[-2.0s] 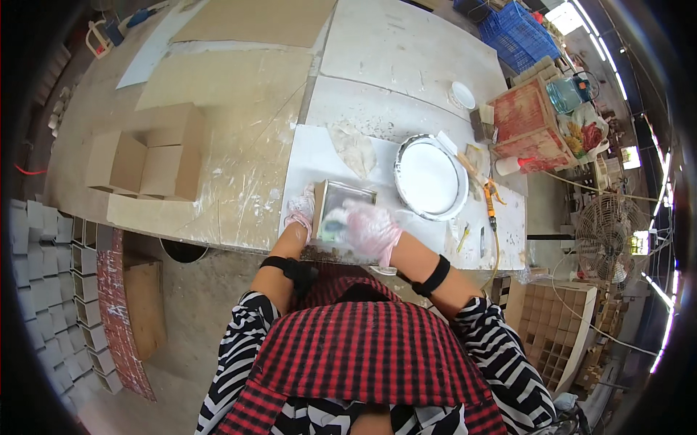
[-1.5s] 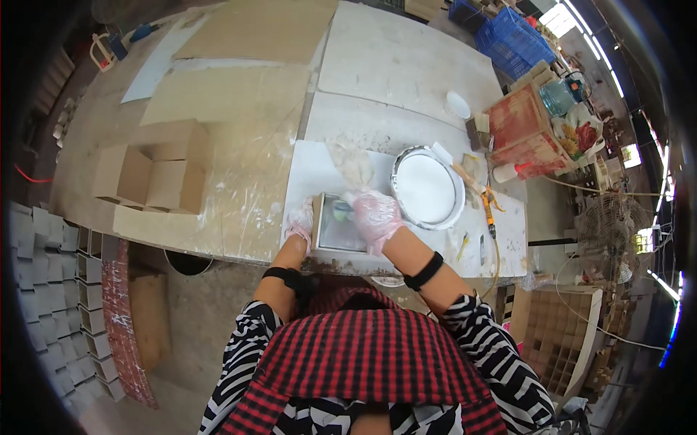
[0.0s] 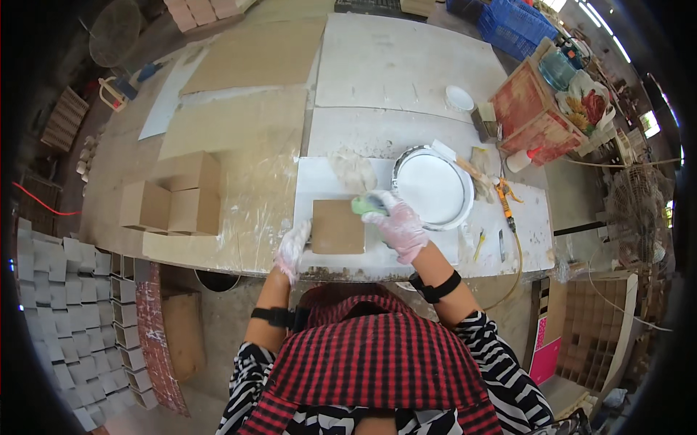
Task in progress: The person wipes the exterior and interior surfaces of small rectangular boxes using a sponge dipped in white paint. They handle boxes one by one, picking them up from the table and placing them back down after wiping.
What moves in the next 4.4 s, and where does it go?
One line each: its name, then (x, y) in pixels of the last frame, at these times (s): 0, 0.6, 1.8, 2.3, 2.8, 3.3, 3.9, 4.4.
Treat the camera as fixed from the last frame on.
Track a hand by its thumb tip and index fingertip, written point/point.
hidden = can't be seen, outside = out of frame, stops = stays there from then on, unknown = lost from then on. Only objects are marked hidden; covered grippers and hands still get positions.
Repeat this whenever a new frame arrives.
small open brown box: (338, 226) (344, 223) (344, 231) (345, 233) (346, 232) (346, 230) (346, 233) (346, 239)
green sponge cloth: (367, 206) (371, 200) (353, 245) (342, 250) (331, 223) (315, 256) (328, 196) (330, 209)
left hand: (318, 233)/(317, 223) (341, 253)/(345, 246) (331, 265)/(333, 220) (327, 263)/(331, 219) (346, 286)/(360, 265) (353, 278)/(362, 257) (352, 273)/(359, 260) (352, 271)/(358, 258)
right hand: (368, 218)/(370, 198) (366, 206)/(372, 187) (348, 260)/(346, 246) (353, 264)/(343, 254) (335, 242)/(329, 235) (319, 242)/(316, 244) (333, 203)/(324, 201) (341, 211)/(330, 209)

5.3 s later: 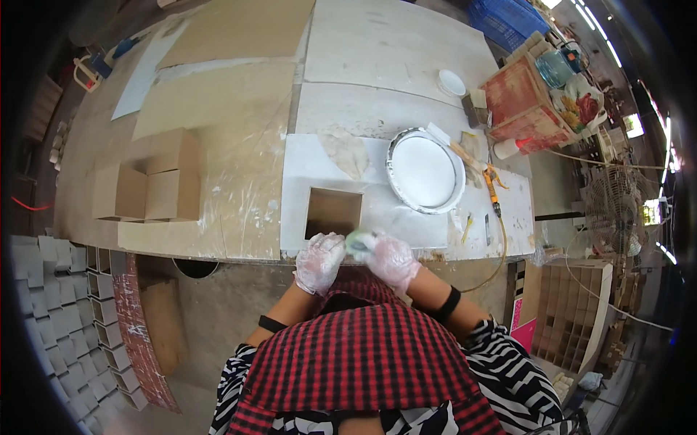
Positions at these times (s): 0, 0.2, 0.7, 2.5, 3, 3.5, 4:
small open brown box: (333, 215) (336, 214) (348, 210) (312, 193) (331, 172) (357, 167) (379, 169)
green sponge cloth: (358, 245) (377, 244) (398, 225) (428, 171) (424, 176) (457, 174) (395, 125)
left hand: (342, 253)/(348, 241) (348, 245)/(348, 230) (355, 214)/(350, 208) (280, 173)/(311, 165) (303, 158)/(325, 145) (322, 149)/(350, 139) (345, 140)/(373, 136)
right hand: (361, 255)/(353, 240) (374, 238)/(375, 226) (394, 220)/(392, 213) (418, 172)/(425, 159) (423, 184)/(429, 181) (458, 161)/(448, 158) (399, 146)/(389, 134)

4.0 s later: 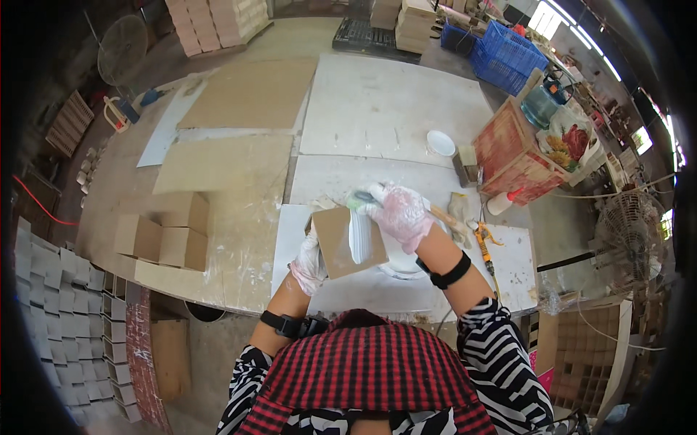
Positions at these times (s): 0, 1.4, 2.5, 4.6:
small open brown box: (348, 240) (300, 230) (302, 233) (312, 235)
green sponge cloth: (362, 200) (309, 253) (288, 263) (286, 265)
left hand: (316, 216)/(346, 210) (272, 206)/(304, 204) (288, 219)/(314, 218) (287, 217)/(316, 222)
right hand: (365, 219)/(357, 209) (320, 265)/(310, 252) (299, 267)/(287, 260) (294, 265)/(273, 259)

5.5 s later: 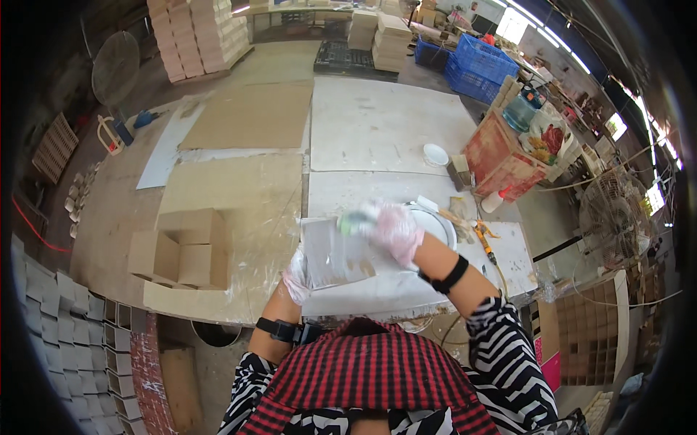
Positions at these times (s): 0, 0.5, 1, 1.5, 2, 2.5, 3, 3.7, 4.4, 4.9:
small open brown box: (338, 252) (344, 255) (332, 251) (331, 244) (331, 238) (323, 239) (332, 239) (322, 238) (341, 250) (348, 260)
green sponge cloth: (355, 224) (351, 207) (338, 202) (332, 289) (320, 290) (336, 261) (334, 257) (343, 280) (332, 216) (363, 188)
left hand: (319, 225)/(347, 222) (325, 230)/(350, 228) (315, 225)/(343, 226) (310, 219)/(339, 218) (315, 213)/(342, 213) (310, 213)/(335, 209) (313, 218)/(338, 215) (294, 212)/(328, 210) (335, 234)/(350, 226) (330, 241)/(346, 236)
right hand: (368, 237)/(348, 227) (350, 230)/(339, 215) (339, 211)/(334, 195) (341, 295)/(325, 282) (331, 298)/(316, 283) (349, 272)/(334, 262) (342, 270)/(327, 257) (350, 282)/(341, 263) (336, 238)/(324, 219) (355, 180)/(354, 172)

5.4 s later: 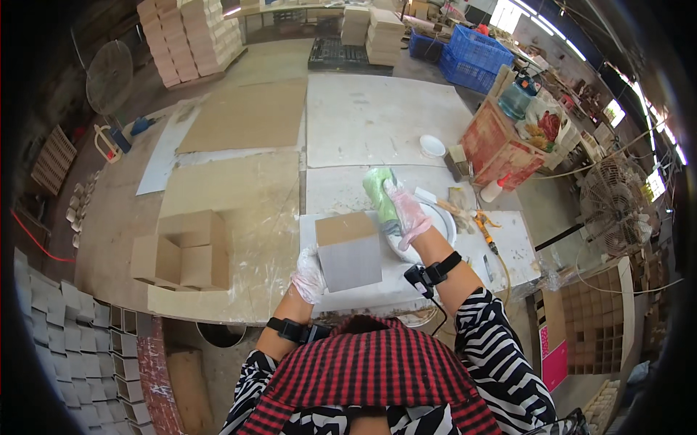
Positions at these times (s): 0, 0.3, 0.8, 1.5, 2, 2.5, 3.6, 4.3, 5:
small open brown box: (348, 251) (348, 250) (324, 226) (323, 225) (331, 235) (328, 236) (335, 231) (353, 243) (332, 239)
green sponge cloth: (381, 194) (375, 207) (341, 234) (362, 213) (332, 203) (300, 215) (330, 255) (316, 186) (354, 241)
left hand: (323, 237)/(343, 231) (327, 232)/(348, 228) (301, 217)/(324, 210) (296, 217)/(321, 206) (308, 215)/(333, 207) (299, 219)/(328, 212) (316, 215)/(341, 210) (332, 223)/(352, 221) (317, 224)/(337, 215)
right hand: (382, 182)/(371, 181) (379, 194)/(368, 192) (340, 253)/(338, 233) (358, 224)/(361, 208) (323, 221)/(322, 204) (310, 225)/(310, 205) (347, 256)/(324, 249) (318, 204)/(313, 192) (358, 249)/(345, 236)

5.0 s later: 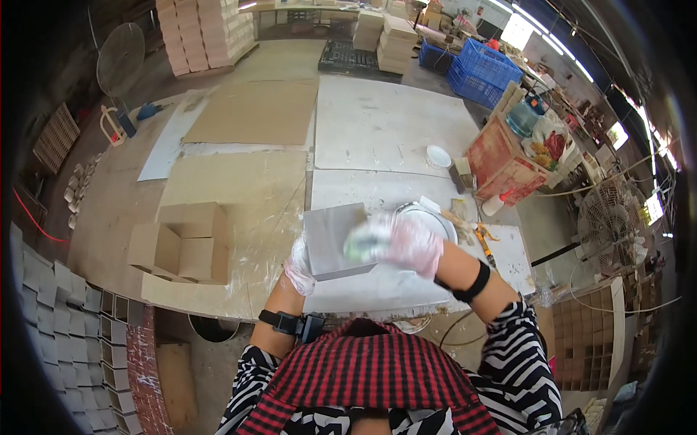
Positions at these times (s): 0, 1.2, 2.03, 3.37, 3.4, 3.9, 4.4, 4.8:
small open brown box: (339, 240) (341, 244) (353, 252) (326, 223) (326, 223) (322, 218) (325, 221) (331, 229)
green sponge cloth: (363, 244) (376, 211) (337, 196) (377, 209) (375, 207) (361, 209) (343, 240) (322, 217)
left hand: (325, 225)/(345, 216) (321, 221)/(342, 216) (344, 230)/(364, 226) (307, 216)/(325, 204) (305, 215)/(324, 203) (301, 213)/(323, 203) (304, 210)/(329, 202) (316, 215)/(333, 210)
right hand: (366, 252)/(354, 238) (374, 229)/(365, 203) (344, 203)/(330, 192) (371, 202)/(375, 187) (370, 203)/(375, 187) (351, 224)/(353, 208) (346, 245)/(344, 229) (323, 229)/(323, 210)

